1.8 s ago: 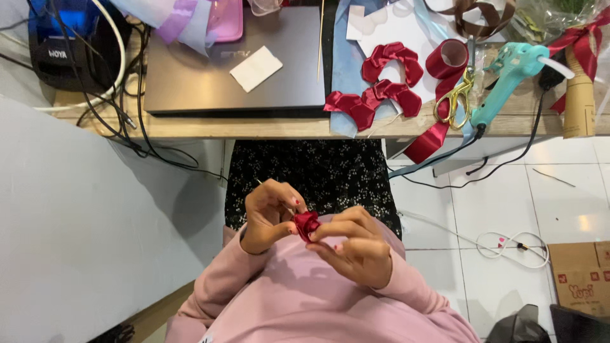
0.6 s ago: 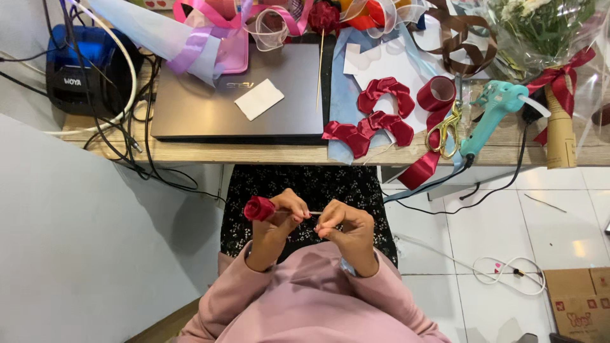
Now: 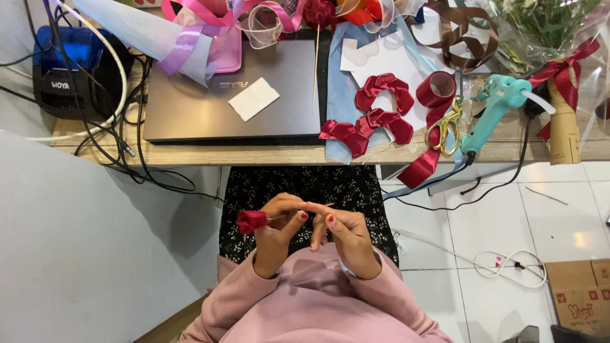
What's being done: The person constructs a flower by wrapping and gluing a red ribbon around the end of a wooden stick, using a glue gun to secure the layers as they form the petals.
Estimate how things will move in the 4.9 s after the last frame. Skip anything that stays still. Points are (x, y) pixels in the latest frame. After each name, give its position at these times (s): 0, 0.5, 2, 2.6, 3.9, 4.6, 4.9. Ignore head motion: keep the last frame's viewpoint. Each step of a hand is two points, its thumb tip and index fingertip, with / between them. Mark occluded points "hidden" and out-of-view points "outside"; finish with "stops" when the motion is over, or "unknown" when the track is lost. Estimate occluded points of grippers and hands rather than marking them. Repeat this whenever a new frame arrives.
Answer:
red ribbon rose on a wooden stick: (252, 221) (258, 233) (266, 198) (234, 167) (257, 73) stops
left hand: (308, 213)/(307, 207) (298, 195)/(293, 191) (318, 201)/(318, 197) (258, 168)/(261, 180) (287, 189)/(289, 175) (295, 200)/(296, 196) (285, 198)/(282, 206)
right hand: (328, 215)/(304, 204) (308, 231)/(295, 190) (316, 206)/(311, 199) (290, 219)/(279, 216) (290, 171)/(288, 173) (359, 152)/(352, 165) (394, 116)/(403, 105)

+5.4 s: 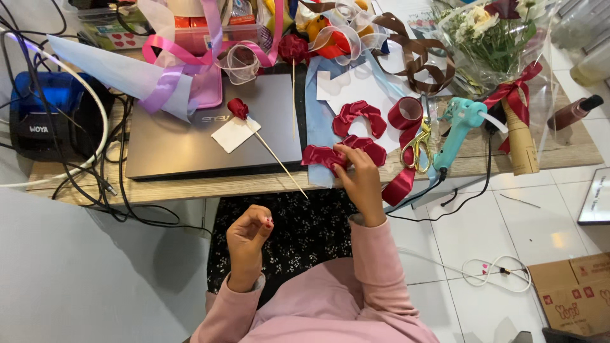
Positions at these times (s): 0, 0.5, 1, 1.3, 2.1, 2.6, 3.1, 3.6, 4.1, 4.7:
strip of red ribbon petals: (325, 157) (355, 153) (327, 215) (315, 234) (299, 212) (289, 206) (286, 208) stops
turquoise hot glue gun: (459, 127) (459, 127) (459, 127) (459, 127) (463, 123) (391, 211) (356, 227) (355, 229) (432, 181) (463, 126)
left hand: (271, 221)/(268, 227) (269, 223)/(269, 229) (271, 223)/(276, 232) (290, 234)/(283, 238) (300, 212)/(297, 209) (288, 204)/(284, 201) (282, 207)/(279, 206) (278, 209)/(274, 207) (275, 209)/(269, 210) (276, 208)/(268, 197)
right hand: (335, 165)/(334, 145) (366, 163)/(374, 149) (342, 211)/(345, 197) (329, 228)/(322, 214) (436, 137)/(450, 141) (387, 218)/(381, 203) (342, 234)/(337, 224) (350, 243)/(346, 232) (428, 186)/(427, 191) (450, 124)/(485, 125)

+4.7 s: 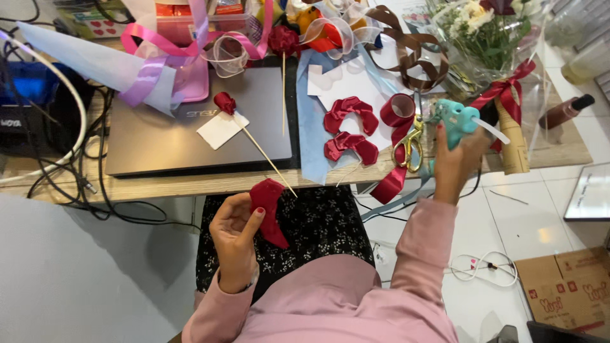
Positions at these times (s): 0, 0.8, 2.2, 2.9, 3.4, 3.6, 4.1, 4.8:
strip of red ribbon petals: (268, 210) (287, 206) (281, 201) (287, 210) (292, 216) (294, 220) stops
left hand: (262, 209)/(254, 197) (277, 207)/(268, 209) (280, 203)/(267, 183) (283, 204)/(289, 195) (289, 211)/(295, 204) (303, 239)/(295, 205) (294, 229)/(294, 212) (293, 232)/(291, 211)
right hand: (440, 124)/(475, 125) (292, 218)/(330, 220) (296, 202)/(295, 189) (297, 205)/(295, 191) (296, 207)/(292, 189) (302, 211)/(295, 190) (299, 217)/(292, 190) (292, 220)/(282, 192)

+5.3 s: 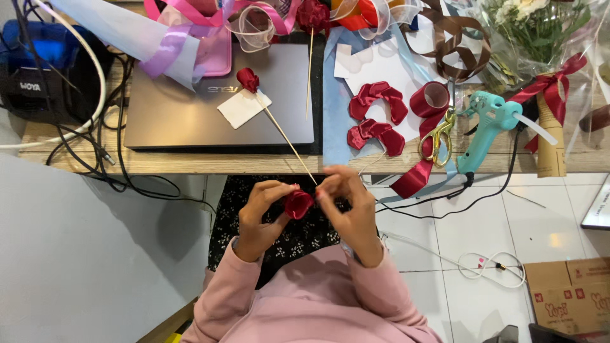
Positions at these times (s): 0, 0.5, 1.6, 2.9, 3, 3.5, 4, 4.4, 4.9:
red ribbon rose on a wooden stick: (249, 80) (234, 93) (255, 196) (259, 209) (261, 208) (261, 198) (277, 193) (261, 197) (268, 201)
strip of red ribbon petals: (298, 204) (263, 184) (279, 192) (268, 207) (270, 206) hidden hidden hidden hidden
turquoise hot glue gun: (490, 126) (490, 126) (490, 126) (490, 126) (490, 126) (490, 126) (505, 138) (359, 231) (341, 231)
left hand: (298, 205)/(294, 188) (268, 185)/(257, 162) (283, 203)/(272, 175) (277, 212)/(268, 203) (277, 210)/(267, 202) (269, 203)/(259, 193) (286, 198)/(274, 188) (269, 196)/(260, 188) (266, 198)/(267, 189)
right hand: (317, 192)/(325, 170) (304, 150)/(301, 147) (284, 204)/(289, 166) (323, 212)/(314, 214) (324, 212)/(315, 214) (482, 177)/(500, 183) (472, 146)/(483, 133) (340, 247)/(344, 232) (322, 227)/(330, 224)

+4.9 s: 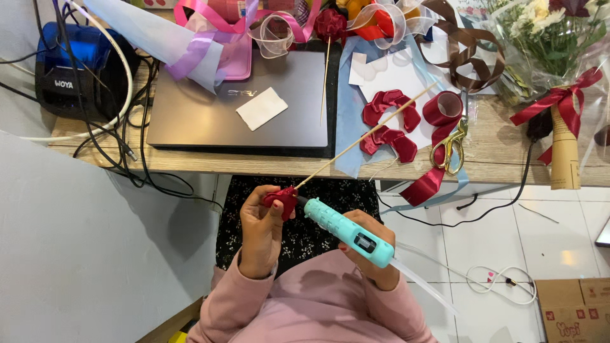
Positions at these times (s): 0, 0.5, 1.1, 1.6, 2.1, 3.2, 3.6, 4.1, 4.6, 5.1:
red ribbon rose on a wooden stick: (280, 201) (281, 202) (283, 219) (283, 219) (277, 219) (265, 210) (275, 215) (290, 223) (298, 169) (302, 136)
turquoise hot glue gun: (350, 233) (353, 232) (370, 251) (364, 252) (365, 249) (502, 128) stops
left hand: (278, 198)/(278, 190) (273, 198)/(280, 192) (293, 228)/(290, 233) (291, 233)/(293, 235) (287, 225)/(278, 229) (272, 216)/(256, 206) (283, 221)/(269, 211) (299, 235)/(287, 218) (306, 172)/(296, 155) (297, 132)/(297, 127)
right hand: (331, 229)/(340, 226) (338, 234)/(341, 227) (361, 267)/(356, 244) (357, 267)/(356, 252) (356, 264)/(357, 251) (489, 128)/(498, 122) (485, 146)/(516, 139) (366, 233)/(375, 237) (328, 166)/(341, 164) (308, 137)/(310, 130)

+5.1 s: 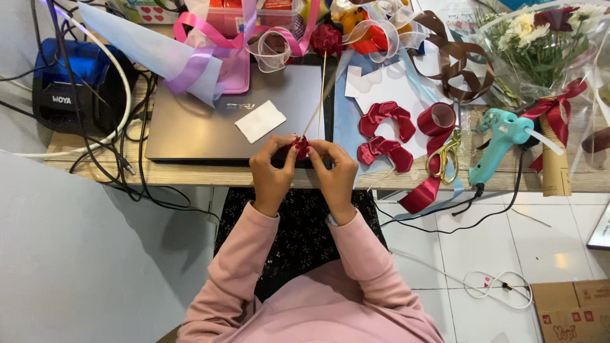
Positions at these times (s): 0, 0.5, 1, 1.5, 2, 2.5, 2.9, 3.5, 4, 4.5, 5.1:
red ribbon rose on a wooden stick: (300, 148) (299, 146) (298, 148) (299, 152) (300, 154) (299, 175) (298, 180) (298, 181) (299, 180) stops
left hand: (296, 144)/(296, 139) (294, 145)/(292, 144) (295, 148)/(293, 142) (296, 151)/(294, 153) (298, 154)/(298, 147) (299, 176)/(301, 175) (299, 180)/(298, 176) (298, 179)/(298, 177) (293, 176)/(290, 142) (298, 170)/(281, 134) (295, 169)/(275, 134)
right hand: (306, 148)/(308, 141) (305, 142)/(316, 135) (302, 145)/(318, 134) (301, 149)/(322, 134) (306, 152)/(310, 128) (304, 177)/(317, 147) (303, 181)/(311, 153) (301, 180)/(313, 156) (304, 176)/(316, 148) (307, 174)/(314, 149) (304, 170)/(327, 138)

